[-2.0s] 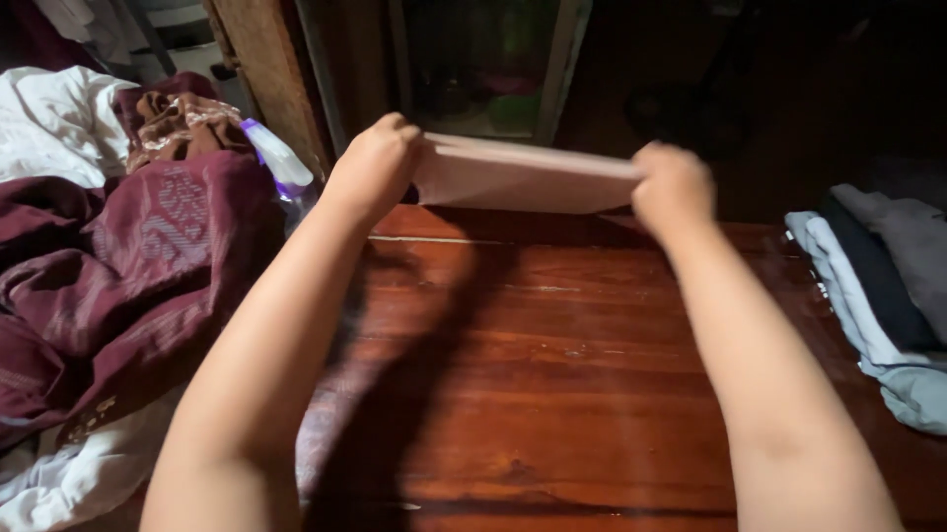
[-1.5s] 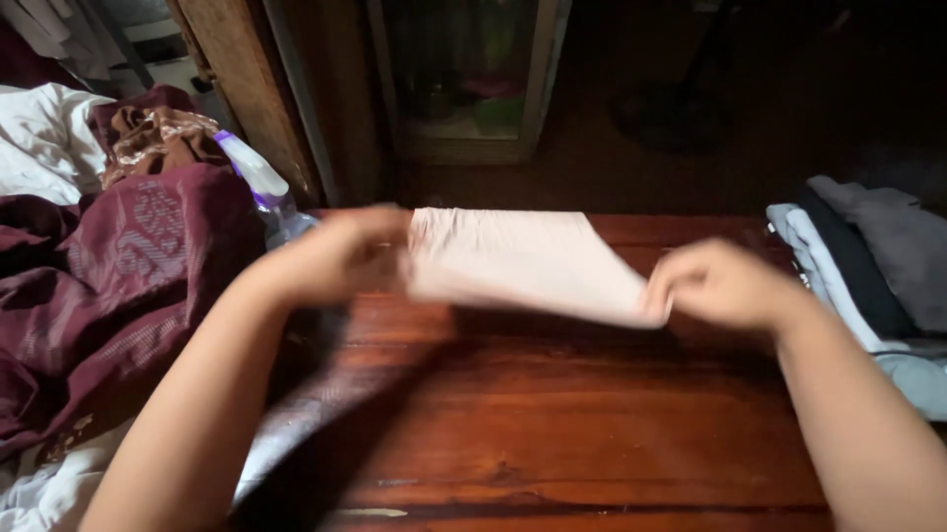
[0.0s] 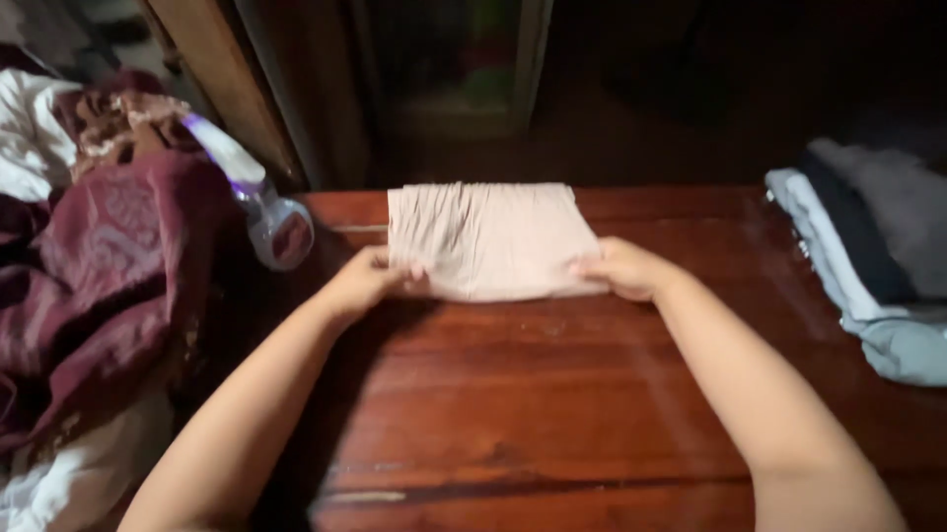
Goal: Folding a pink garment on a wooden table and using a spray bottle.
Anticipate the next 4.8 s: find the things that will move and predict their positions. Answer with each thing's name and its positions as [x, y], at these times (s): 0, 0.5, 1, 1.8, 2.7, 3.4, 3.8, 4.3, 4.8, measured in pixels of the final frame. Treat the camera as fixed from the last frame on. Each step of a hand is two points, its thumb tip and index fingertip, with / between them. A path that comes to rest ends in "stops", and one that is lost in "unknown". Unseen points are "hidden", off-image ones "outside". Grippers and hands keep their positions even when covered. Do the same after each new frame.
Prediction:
pink garment: [493, 244] [517, 130] [500, 152] [487, 275] [492, 293] [496, 315] [491, 317] [487, 287] [492, 283]
left hand: [415, 272]/[426, 276] [433, 115]/[434, 99] [399, 92]/[397, 74] [405, 332]/[413, 329] [381, 312]/[409, 305] [412, 332]/[416, 314] [411, 367]/[416, 280] [411, 292]/[400, 230] [424, 258]/[400, 247]
right hand: [573, 268]/[560, 266] [621, 93]/[610, 81] [607, 114]/[610, 95] [612, 339]/[599, 337] [628, 272]/[614, 280] [586, 323]/[564, 320] [582, 337]/[579, 256] [569, 270]/[562, 217] [553, 250]/[573, 233]

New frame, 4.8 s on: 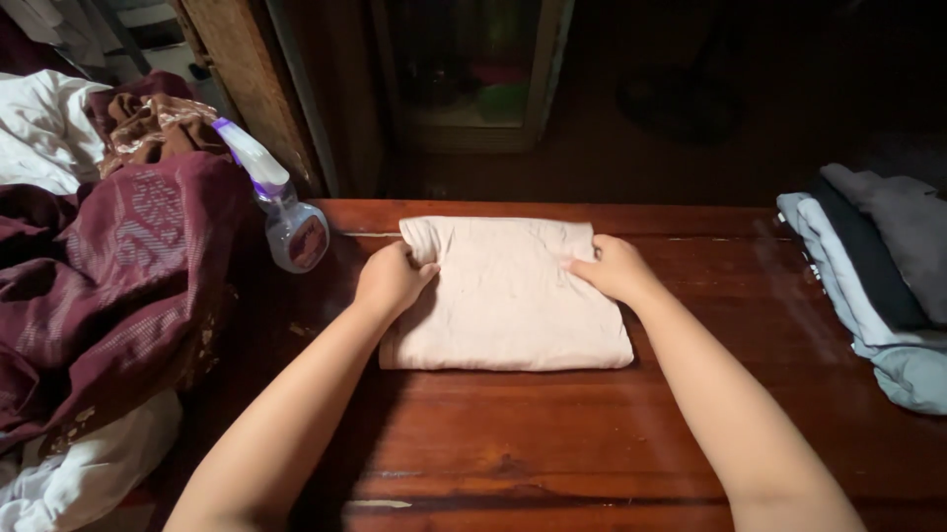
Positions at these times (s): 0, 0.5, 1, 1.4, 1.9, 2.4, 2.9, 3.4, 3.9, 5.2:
pink garment: [505, 296] [548, 157] [534, 269] [531, 264] [535, 266] [529, 307] [525, 302] [527, 303] [528, 298] [517, 303]
left hand: [436, 267]/[412, 255] [432, 190]/[428, 139] [444, 317]/[455, 286] [449, 287]/[419, 273] [439, 257]/[424, 267] [451, 339]/[426, 306] [609, 357]/[617, 340] [636, 368]/[654, 350] [637, 380]/[648, 370] [447, 236]/[420, 219]
right hand: [568, 263]/[588, 246] [655, 177]/[670, 144] [616, 322]/[607, 298] [623, 291]/[639, 293] [631, 286]/[631, 288] [626, 326]/[628, 316] [643, 306]/[637, 301] [617, 223]/[625, 233] [624, 213]/[628, 223] [516, 312]/[501, 252]

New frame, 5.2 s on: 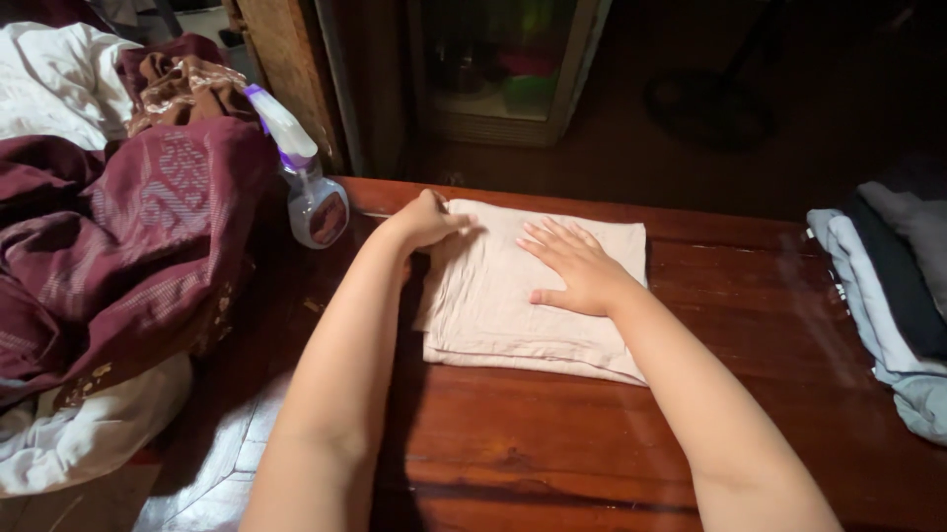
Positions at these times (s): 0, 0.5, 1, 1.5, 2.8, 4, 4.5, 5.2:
pink garment: [530, 293] [534, 291] [541, 283] [543, 288] [540, 291] [555, 282] [571, 274] [548, 277]
left hand: [464, 219]/[438, 200] [446, 282]/[448, 242] [431, 294]/[435, 264] [442, 312]/[445, 272] [458, 296]/[430, 277] [576, 288]/[573, 225] [621, 323]/[608, 256] [581, 289]/[578, 274]
right hand: [528, 302]/[518, 240] [505, 309]/[508, 267] [483, 305]/[481, 305] [519, 274]/[518, 277] [503, 296]/[497, 278] [627, 220]/[570, 234] [631, 220]/[637, 200] [633, 224]/[619, 197]

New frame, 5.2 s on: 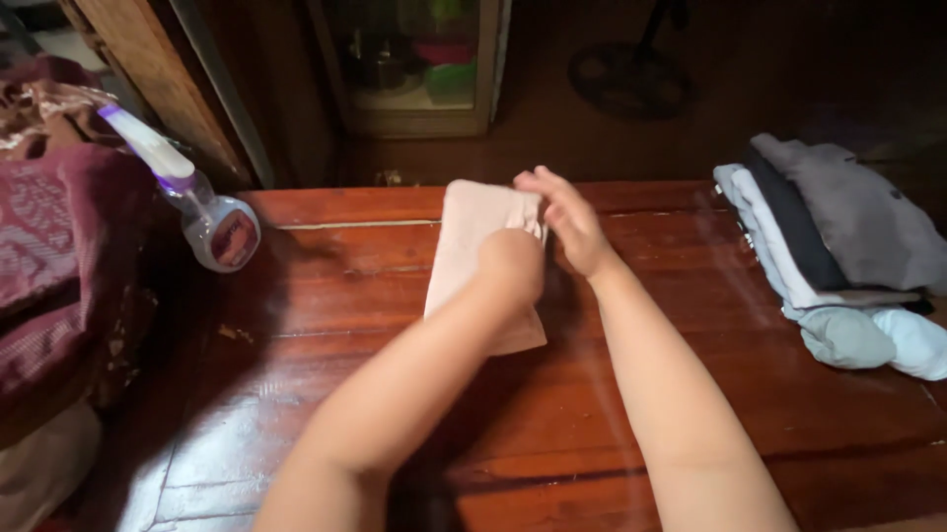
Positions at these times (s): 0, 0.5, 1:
pink garment: [482, 266] [485, 344] [492, 314]
left hand: [519, 274]/[514, 258] [468, 263]/[482, 291] [470, 236]/[476, 211]
right hand: [555, 202]/[539, 176] [521, 307]/[505, 289] [530, 269]/[509, 273]

